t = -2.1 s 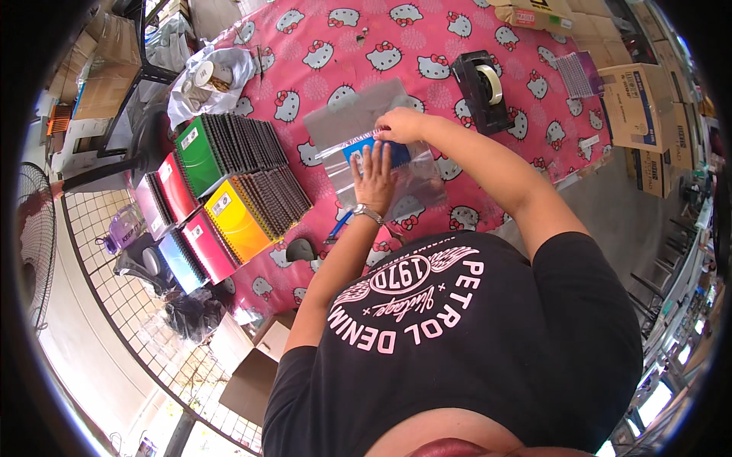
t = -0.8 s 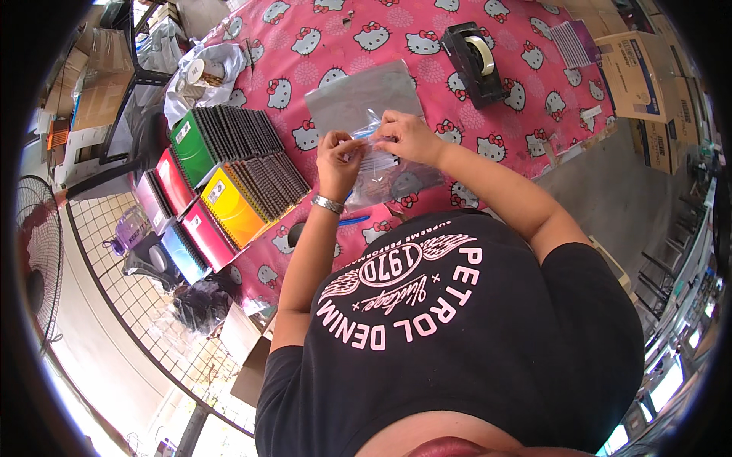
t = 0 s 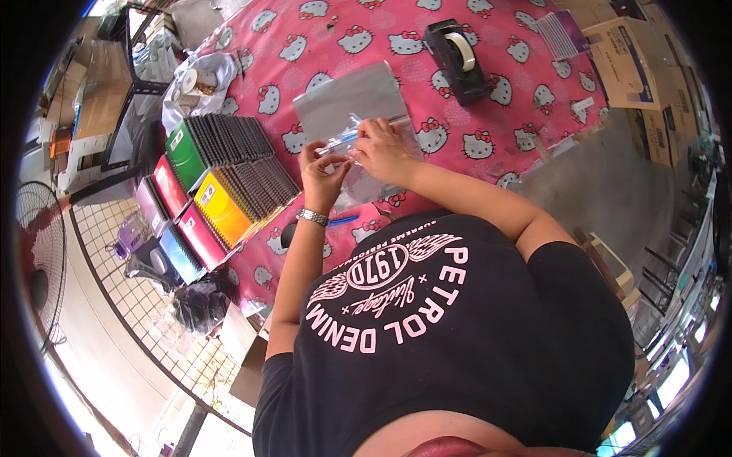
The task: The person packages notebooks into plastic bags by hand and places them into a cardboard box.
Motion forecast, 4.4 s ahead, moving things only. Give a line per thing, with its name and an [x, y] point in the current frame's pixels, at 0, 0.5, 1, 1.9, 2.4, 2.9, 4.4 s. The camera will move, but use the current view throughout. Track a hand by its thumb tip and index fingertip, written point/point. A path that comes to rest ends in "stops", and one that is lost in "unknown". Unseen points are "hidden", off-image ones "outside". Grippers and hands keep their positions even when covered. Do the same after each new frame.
plastic-wrapped bundle of notebooks: [347, 149] [355, 147] [357, 148] [350, 162] [358, 160] [356, 163] [357, 155]
left hand: [350, 166]/[345, 157] [348, 162]/[342, 143] [350, 159]/[346, 145] [357, 184]/[339, 163] [336, 161]/[340, 152] [333, 174]/[343, 153] [329, 173]/[330, 153]
right hand: [355, 157]/[361, 151] [481, 83]/[480, 85] [364, 135]/[373, 126] [381, 171]/[351, 134] [371, 150]/[368, 132] [371, 170]/[357, 142] [365, 156]/[357, 133]

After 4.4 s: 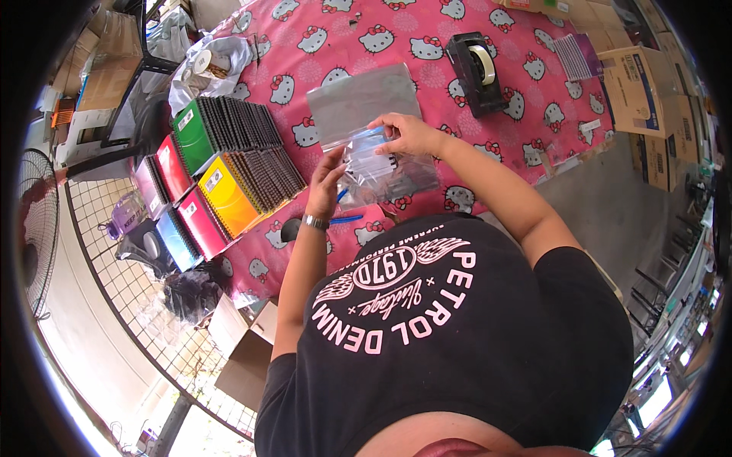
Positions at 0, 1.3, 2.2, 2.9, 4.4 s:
plastic-wrapped bundle of notebooks: [371, 153] [375, 158] [370, 155] [372, 157] [591, 54]
left hand: [341, 168]/[344, 148] [368, 173]/[361, 168] [363, 164]/[354, 151] [366, 166]/[355, 146] [350, 175]/[351, 165]
right hand: [379, 155]/[373, 131] [378, 166]/[381, 161] [502, 115]/[500, 113] [369, 155]/[382, 142] [585, 62]/[606, 53]

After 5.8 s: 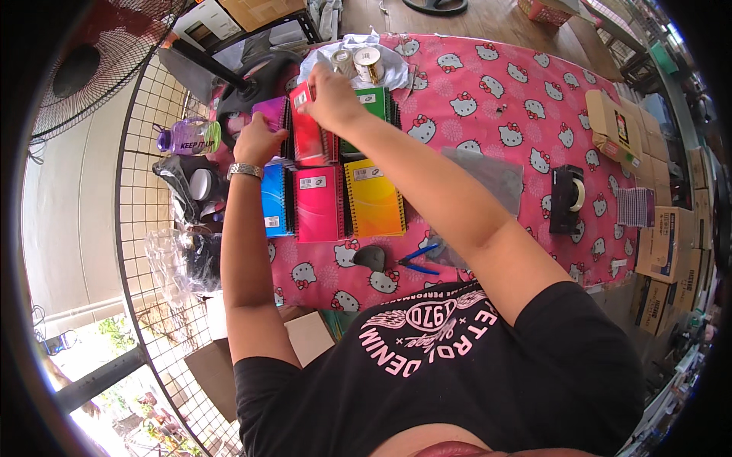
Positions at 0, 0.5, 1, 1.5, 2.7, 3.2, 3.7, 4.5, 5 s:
purple spiral notebook: [268, 118] [291, 185] [324, 256] [344, 260] hidden hidden hidden hidden hidden
red spiral notebook: [308, 121] [351, 113] [341, 91] [353, 101] [333, 270] [338, 263] [350, 259] hidden hidden
green spiral notebook: [371, 105] [371, 105] [371, 105] hidden [301, 288] [305, 276] hidden hidden hidden
yellow spiral notebook: [374, 199] [374, 199] [374, 199] [374, 199] [364, 169] [348, 215] [331, 285] [408, 302] hidden
pink spiral notebook: [317, 203] [317, 203] [317, 203] [317, 203] [317, 203] [317, 203] [313, 193] [380, 317] hidden
blue spiral notebook: [272, 200] [272, 200] [272, 200] [272, 200] [272, 200] [272, 200] [272, 200] [357, 291] [482, 236]
left hand: [283, 129]/[265, 120] [279, 189]/[274, 176] [309, 280]/[296, 250] [338, 276]/[317, 255] [333, 285]/[322, 272] [311, 289]/[319, 261] [316, 293]/[314, 278] [348, 308]/[359, 290] [476, 253]/[469, 219]
right hand: [308, 105]/[323, 76] [362, 112]/[393, 96] [349, 91]/[368, 70] [354, 107]/[380, 91] [381, 177]/[395, 150] [357, 234]/[361, 188] [317, 193]/[325, 158] [364, 283]/[356, 235] [482, 254]/[495, 220]

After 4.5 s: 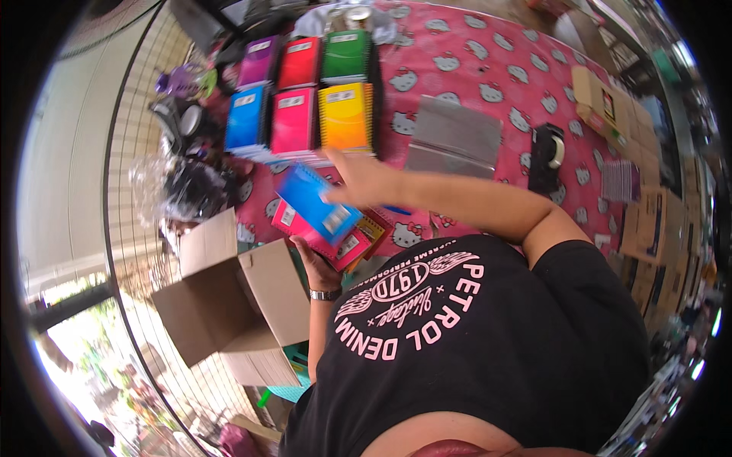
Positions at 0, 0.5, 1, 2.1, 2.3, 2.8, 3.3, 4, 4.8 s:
blue spiral notebook: [318, 203] [455, 176] [447, 187] [452, 153] [451, 154] [454, 153] [454, 153] [445, 150] [453, 154]
clear plastic wrapping sheet: [453, 146] [453, 146] [453, 146] [453, 146] [453, 146] [481, 149] [499, 140] [502, 130] [495, 117]
left hand: [310, 229]/[324, 215] [448, 195]/[441, 160] [440, 200]/[440, 169] [436, 144]/[432, 141] [435, 143]/[432, 142] [409, 170]/[406, 156] [421, 179]/[428, 165] [453, 194]/[460, 167] [451, 196]/[462, 168]
right hand: [326, 197]/[323, 153] [454, 198]/[468, 162] [445, 195]/[461, 169] [465, 162]/[469, 164] [451, 184]/[463, 175] [422, 204]/[429, 199] [437, 183]/[440, 173] [460, 152]/[457, 137] [462, 121]/[464, 117]

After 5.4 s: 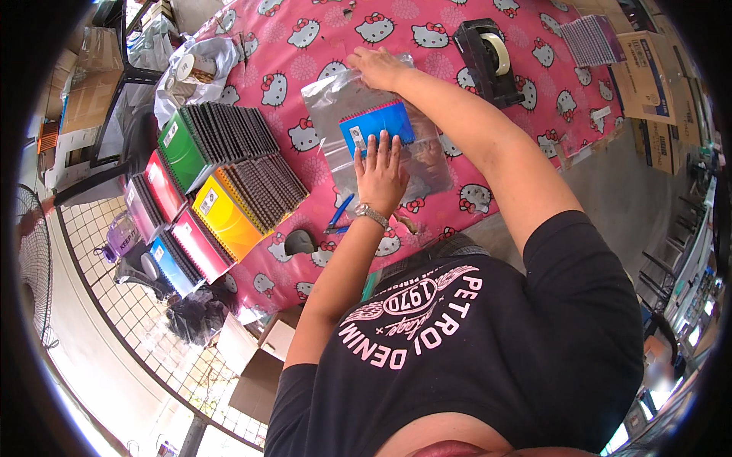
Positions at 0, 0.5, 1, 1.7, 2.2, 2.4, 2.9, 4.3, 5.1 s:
blue spiral notebook: [377, 128] [378, 128] [380, 126] [375, 117] [377, 127] [375, 126] [370, 128] [374, 139] [390, 151]
clear plastic wrapping sheet: [369, 107] [369, 107] [373, 110] [373, 115] [376, 120] [372, 118] [368, 124] [379, 139] [386, 156]
left hand: [402, 168]/[396, 137] [402, 168]/[396, 137] [383, 151]/[389, 134] [363, 137]/[361, 117] [371, 134]/[367, 135] [364, 137]/[364, 131] [377, 152]/[363, 126] [389, 164]/[386, 134] [376, 152]/[378, 139]
right hand: [364, 74]/[352, 65] [361, 72]/[356, 68] [364, 83]/[362, 79] [373, 141]/[373, 138] [355, 188]/[364, 144] [374, 178]/[377, 140] [508, 97]/[503, 99] [379, 115]/[394, 113] [397, 151]/[389, 138]

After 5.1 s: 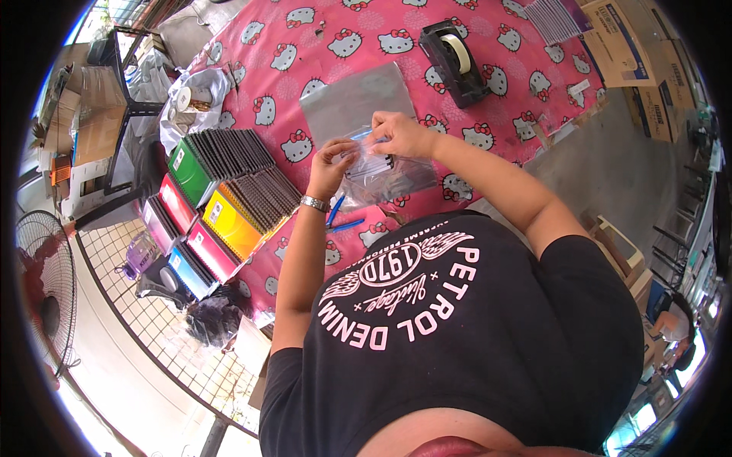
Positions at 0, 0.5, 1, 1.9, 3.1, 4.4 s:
left hand: [357, 156]/[357, 144] [355, 189]/[365, 161] [361, 167]/[352, 162] [360, 165]/[353, 148] [363, 184]/[344, 154] [359, 168]/[363, 155]
right hand: [374, 152]/[366, 142] [394, 179]/[383, 166] [370, 159]/[376, 156] [422, 123]/[422, 123] [381, 184]/[366, 140] [373, 159]/[368, 152]

